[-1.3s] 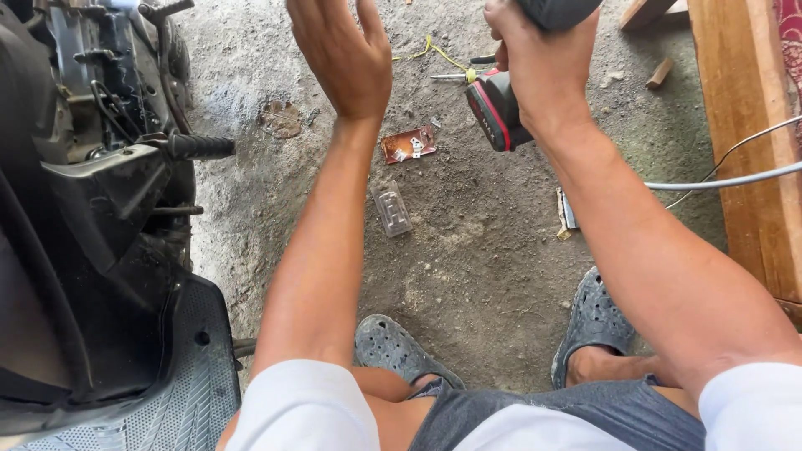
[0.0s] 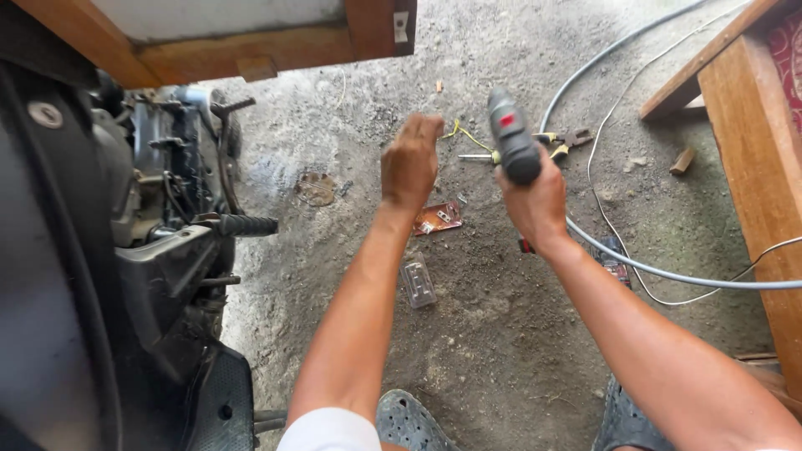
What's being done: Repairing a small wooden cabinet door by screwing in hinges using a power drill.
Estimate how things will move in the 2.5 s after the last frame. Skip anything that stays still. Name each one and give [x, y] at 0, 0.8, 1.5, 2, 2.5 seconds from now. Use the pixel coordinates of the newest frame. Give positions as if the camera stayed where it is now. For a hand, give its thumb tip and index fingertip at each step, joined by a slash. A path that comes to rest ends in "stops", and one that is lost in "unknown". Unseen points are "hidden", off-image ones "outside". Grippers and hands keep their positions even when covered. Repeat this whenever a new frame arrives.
cordless power drill: [518, 153] [469, 9] [467, 6] [464, 0] outside
left hand: [433, 128]/[439, 126] outside outside outside [358, 3]/[336, 3]
right hand: [502, 174]/[516, 154] [411, 4]/[433, 20] outside/[442, 9] [396, 5]/[440, 6] [392, 5]/outside

